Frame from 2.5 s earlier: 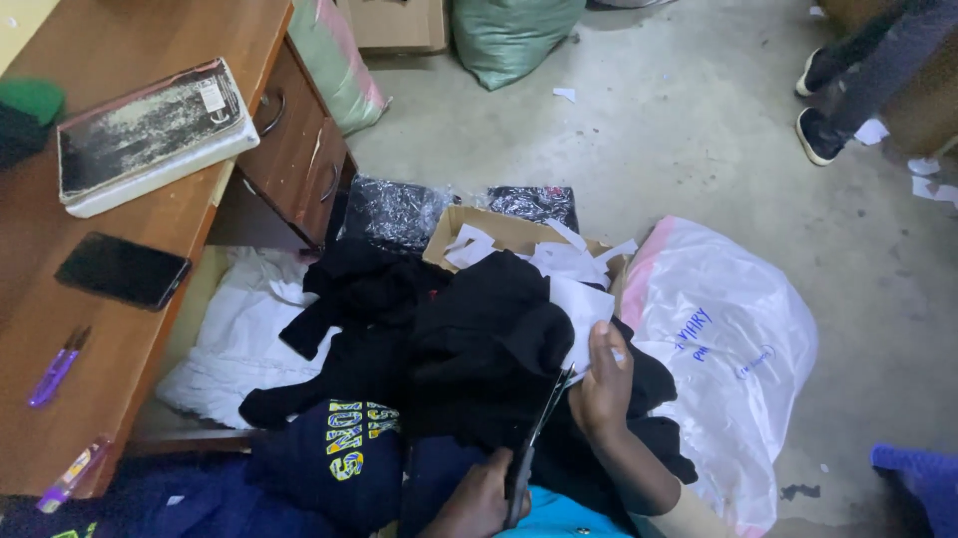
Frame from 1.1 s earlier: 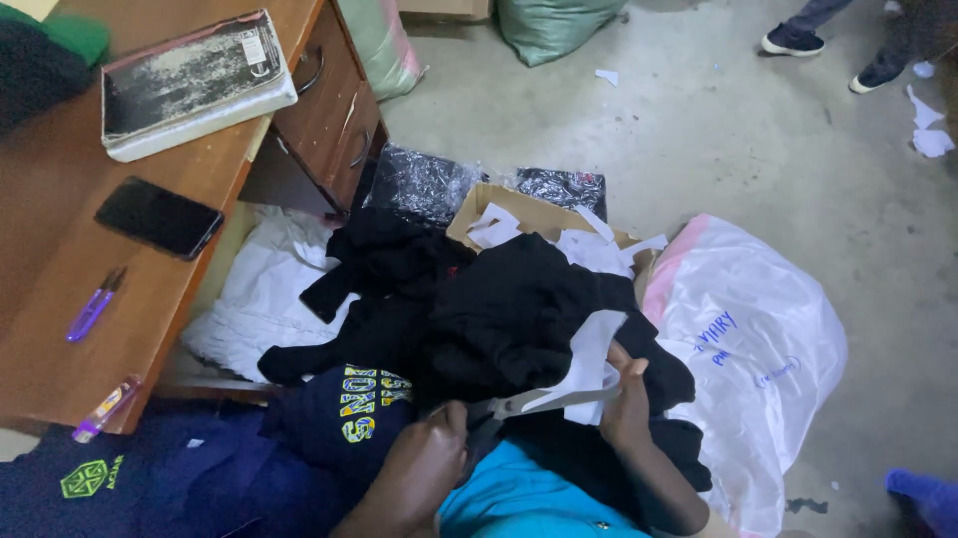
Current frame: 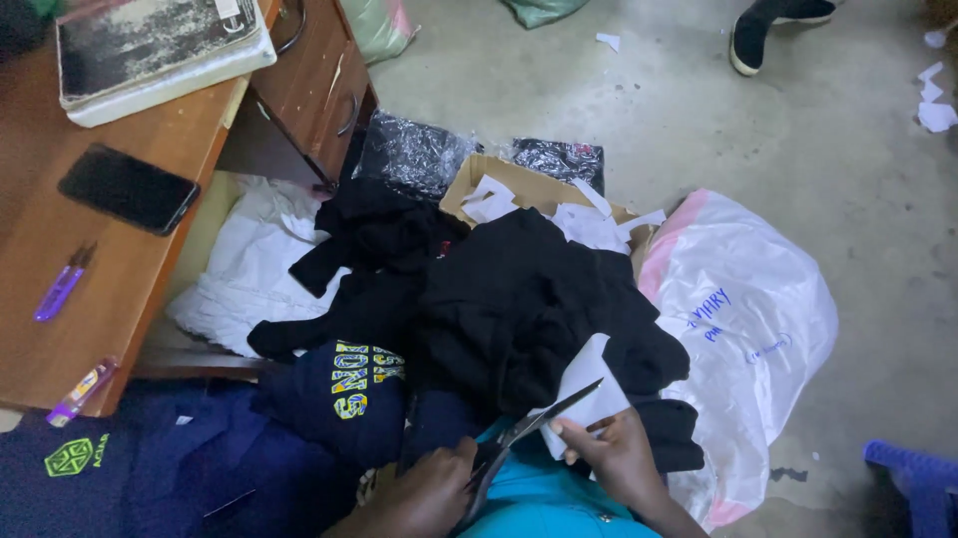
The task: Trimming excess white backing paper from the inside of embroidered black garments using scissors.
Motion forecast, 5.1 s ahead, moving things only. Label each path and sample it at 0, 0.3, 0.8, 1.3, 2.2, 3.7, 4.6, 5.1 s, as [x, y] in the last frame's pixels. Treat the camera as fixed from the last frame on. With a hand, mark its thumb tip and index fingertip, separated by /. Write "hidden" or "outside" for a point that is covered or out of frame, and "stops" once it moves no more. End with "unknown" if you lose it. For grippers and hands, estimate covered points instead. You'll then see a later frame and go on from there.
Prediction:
large scissors: [512, 435] [510, 429] [496, 429] [523, 432] [575, 364] [455, 261] [516, 309] [541, 335]
black embroidered garment: [531, 321] [537, 315] [547, 314] [540, 315] [555, 303] [356, 287] stops
black embroidered garment: hidden hidden hidden hidden hidden [554, 320] [591, 330] [577, 339]
white backing paper: [588, 393] [579, 401] [596, 413] [584, 420] [567, 424] hidden hidden hidden
white backing paper: hidden hidden hidden hidden hidden hidden [563, 331] [647, 453]
left hand: [476, 483]/[465, 468] [463, 479]/[455, 461] [436, 458]/[439, 442] [458, 483]/[457, 464] [533, 402]/[526, 346] [465, 294]/[456, 293] [524, 350]/[516, 332] [564, 442]/[582, 409]
right hand: [558, 428]/[562, 414] [560, 426]/[561, 411] [602, 401]/[588, 409] [586, 437]/[570, 425] [562, 438]/[560, 435] [612, 202]/[610, 213] [531, 398]/[558, 407] [601, 400]/[585, 395]

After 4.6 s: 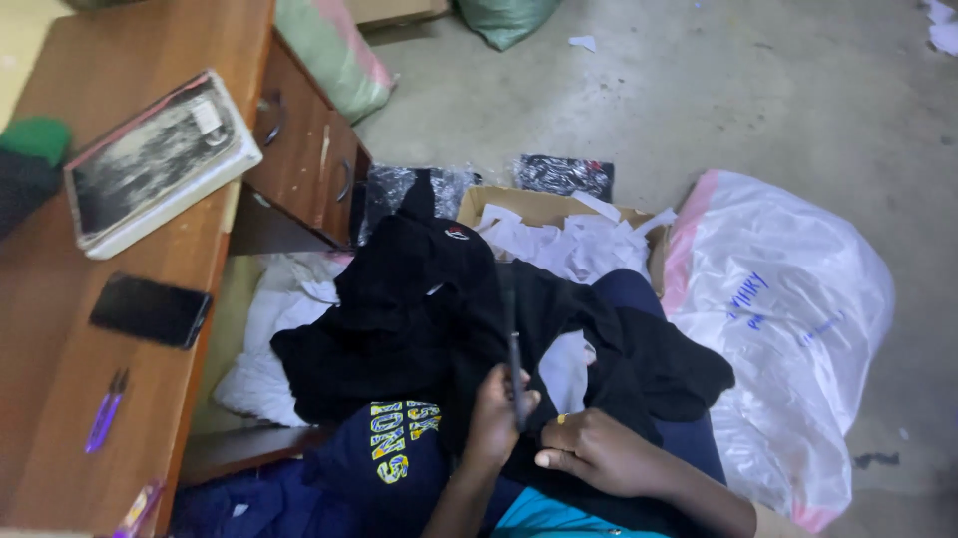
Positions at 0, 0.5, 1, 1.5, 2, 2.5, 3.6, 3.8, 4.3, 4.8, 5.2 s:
large scissors: [515, 356] [535, 391] [451, 346] [598, 387] [438, 360] [496, 337] [462, 360] [441, 404] [569, 317] [597, 321] [595, 319]
black embroidered garment: [591, 366] [578, 379] [582, 398] [531, 389] [569, 376] [568, 380] [584, 353] [568, 367] [572, 374] [551, 345] [546, 325]
white backing paper: [566, 369] [677, 484] [535, 382] [570, 357] [582, 368] [582, 379] [531, 369] [583, 315] [585, 360] [593, 359] [599, 356]
left hand: [531, 396]/[520, 379] [578, 502]/[591, 461] [483, 382]/[483, 367] [615, 432]/[584, 397] [518, 392]/[505, 373] [546, 399]/[532, 365] [536, 427]/[514, 359] [522, 452]/[523, 411] [578, 368]/[562, 355] [581, 367]/[579, 356] [576, 352]/[575, 339]
right hand: [539, 457]/[569, 459] [618, 435]/[602, 431] [590, 390]/[594, 383] [629, 314]/[620, 294] [631, 376]/[633, 359] [581, 371]/[600, 317] [548, 364]/[561, 359] [580, 336]/[592, 332] [598, 356]/[591, 357] [610, 357]/[598, 358] [631, 361]/[620, 354]

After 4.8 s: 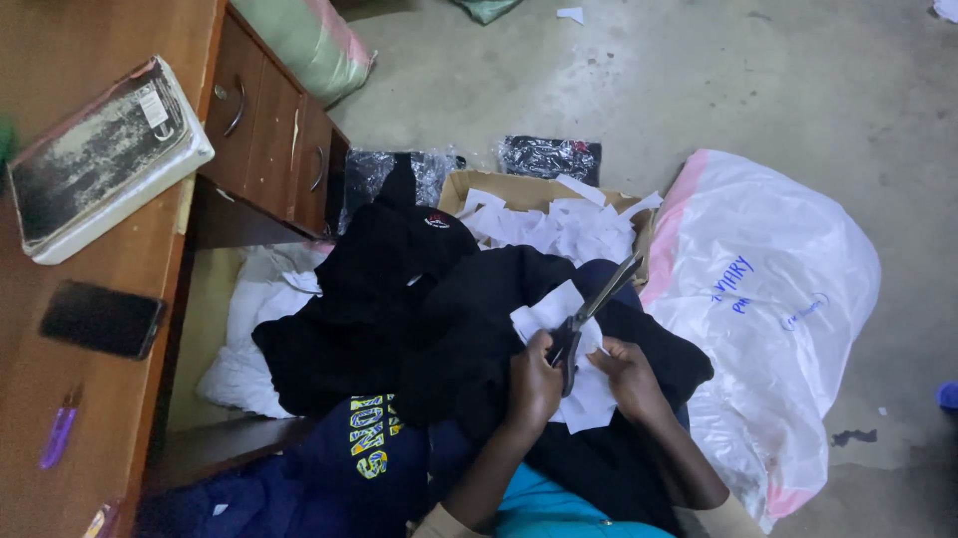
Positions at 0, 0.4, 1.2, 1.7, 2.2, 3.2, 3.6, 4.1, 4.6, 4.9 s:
large scissors: [578, 320] [578, 315] [534, 275] [452, 266] [620, 379] [519, 446] [521, 469] [529, 459] [526, 450] [485, 434]
black embroidered garment: [531, 344] [528, 322] [567, 346] [561, 324] [559, 362] [560, 370] [559, 376] [538, 358] [541, 356] [548, 370]
white backing paper: [573, 359] [580, 355] [572, 369] [546, 340] hidden hidden hidden hidden hidden hidden
small white backing paper: hidden hidden hidden hidden hidden [615, 388] [622, 393] [593, 418] [570, 433] [621, 405]
left hand: [561, 367]/[559, 356] [558, 350]/[557, 336] [543, 310]/[527, 295] [495, 310]/[486, 300] [597, 433]/[587, 405] [527, 510]/[511, 504] [500, 534]/[487, 518] [510, 532]/[495, 501] [512, 524]/[493, 514] [502, 484]/[490, 478]
right hand: [593, 354]/[581, 355] [613, 359]/[602, 351] [603, 262]/[600, 267] [585, 235]/[591, 255] [564, 413]/[568, 405] [612, 395]/[592, 378] [623, 391]/[600, 374] [590, 435]/[574, 419] [559, 456]/[559, 411] [625, 423]/[601, 408]

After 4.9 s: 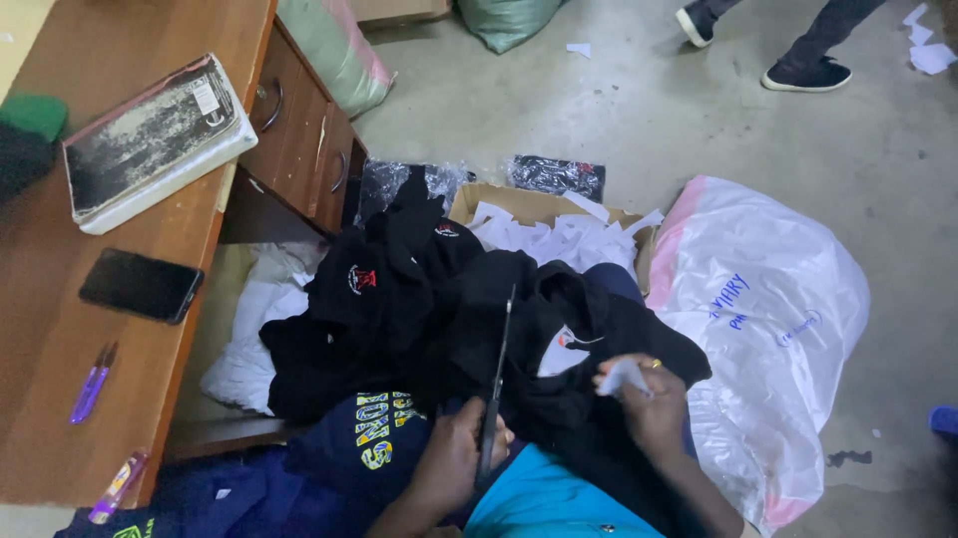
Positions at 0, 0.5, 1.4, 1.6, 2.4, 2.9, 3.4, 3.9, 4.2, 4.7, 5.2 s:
large scissors: [494, 396] [581, 316] [463, 360] [503, 355] [637, 393] [537, 425] [498, 453] [540, 428] [539, 438] [545, 430] [524, 356]
black embroidered garment: [554, 344] [552, 345] [568, 335] [578, 340] [551, 344] [557, 347] [559, 347] [545, 340] [541, 341] [539, 341] [527, 336]
white backing paper: hidden hidden [608, 411] [592, 414] [592, 405] [592, 400] [599, 406] [593, 411] [596, 421] [574, 418] [568, 422]
left hand: [509, 442]/[498, 437] [560, 354]/[547, 340] [517, 399]/[519, 383] [546, 397]/[532, 360] [584, 401]/[585, 381] [506, 473]/[494, 464] [452, 492]/[446, 479] [490, 464]/[489, 445] [490, 470]/[487, 461] [504, 475]/[494, 470] [522, 411]/[497, 388]
right hand: [625, 392]/[603, 379] [557, 359]/[562, 356] [682, 409]/[636, 398] [636, 403]/[610, 398] [622, 378]/[588, 396] [599, 402]/[586, 411] [602, 422]/[589, 426] [600, 446]/[593, 433] [595, 442]/[585, 436] [573, 445]/[561, 431] [566, 443]/[555, 434]

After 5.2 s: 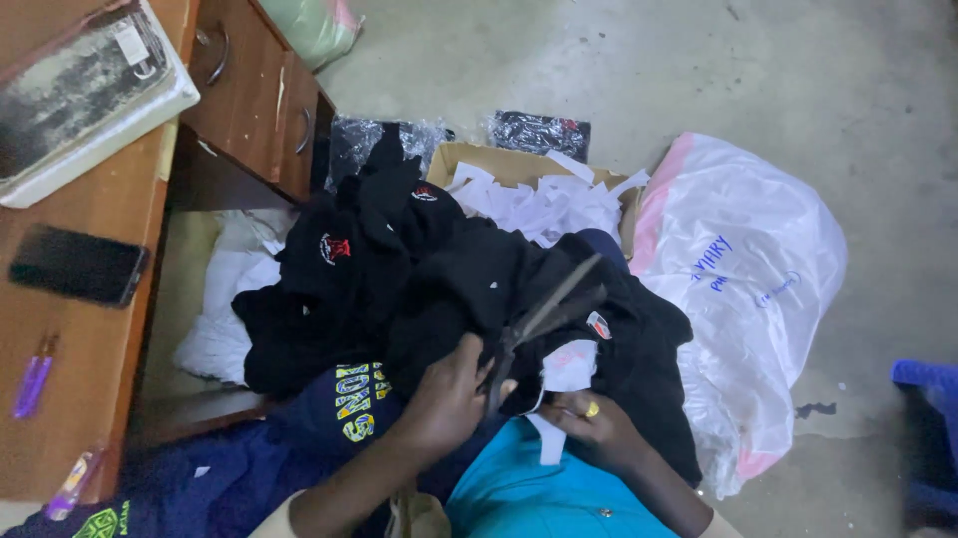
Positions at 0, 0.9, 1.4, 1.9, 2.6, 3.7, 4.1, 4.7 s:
large scissors: [513, 338] [132, 380] [299, 341] [228, 345] [507, 356] [451, 311] [558, 340] [526, 310]
black embroidered garment: [516, 314] [277, 312] [332, 292] [326, 341] stops
black embroidered garment: hidden [540, 343] [540, 343] [557, 327] [561, 326] [571, 348] [564, 318] [564, 284]
white backing paper: [557, 403] [672, 328] [597, 242] hidden hidden hidden hidden hidden
white backing paper: hidden hidden hidden hidden hidden [566, 320] [594, 307] [596, 337]
left hand: [511, 396]/[485, 372] [100, 406]/[84, 432] [282, 372]/[266, 365] [241, 386]/[200, 395] [549, 416]/[526, 369] [492, 345]/[467, 328] [556, 380]/[546, 363] [552, 360]/[518, 333]
right hand: [555, 426]/[543, 416] [677, 336]/[662, 314] [596, 222]/[597, 214] [553, 296]/[559, 265] [565, 369]/[527, 354] [594, 337]/[596, 332] [627, 316]/[620, 314] [636, 332]/[620, 344]

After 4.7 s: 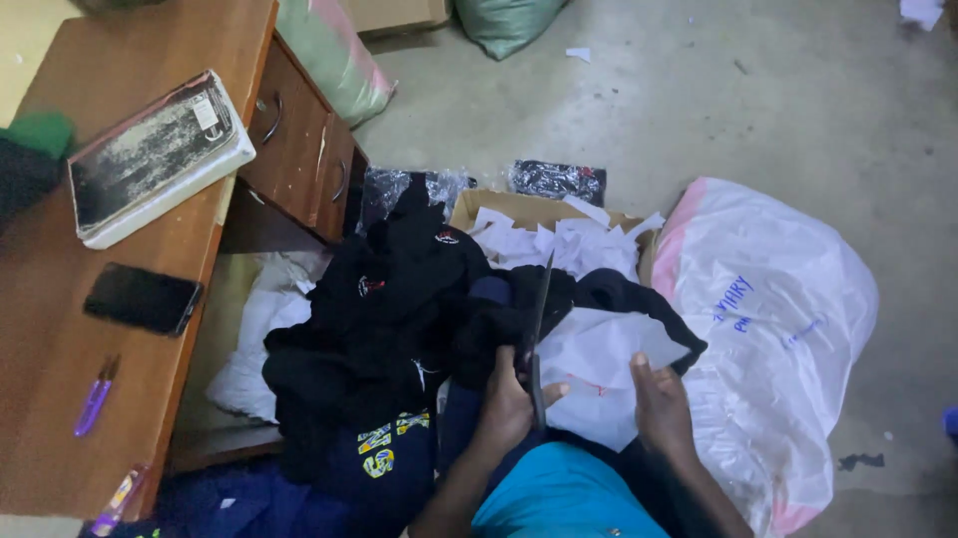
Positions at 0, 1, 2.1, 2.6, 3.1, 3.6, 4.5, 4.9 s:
large scissors: [534, 347] [543, 380] [562, 445] [575, 430] [546, 420] [553, 440] [539, 419] [538, 436]
black embroidered garment: [569, 321] [570, 333] [559, 351] [552, 349] [562, 344] [554, 350] [564, 345] [564, 350]
white backing paper: [602, 371] [647, 354] [641, 391] [619, 412] [642, 414] [650, 403] [645, 431] [663, 392]
left hand: [560, 394]/[528, 369] [546, 433]/[549, 421] [545, 499]/[536, 490] [550, 481]/[544, 478] [492, 428]/[493, 408] [507, 489]/[509, 477] [481, 439]/[482, 422] [488, 479]/[488, 460]
right hand: [639, 364]/[627, 377] [655, 341]/[646, 358] [631, 376]/[639, 420] [620, 407]/[618, 410] [663, 385]/[643, 386] [643, 422]/[654, 402] [629, 412]/[616, 380] [662, 395]/[655, 395]

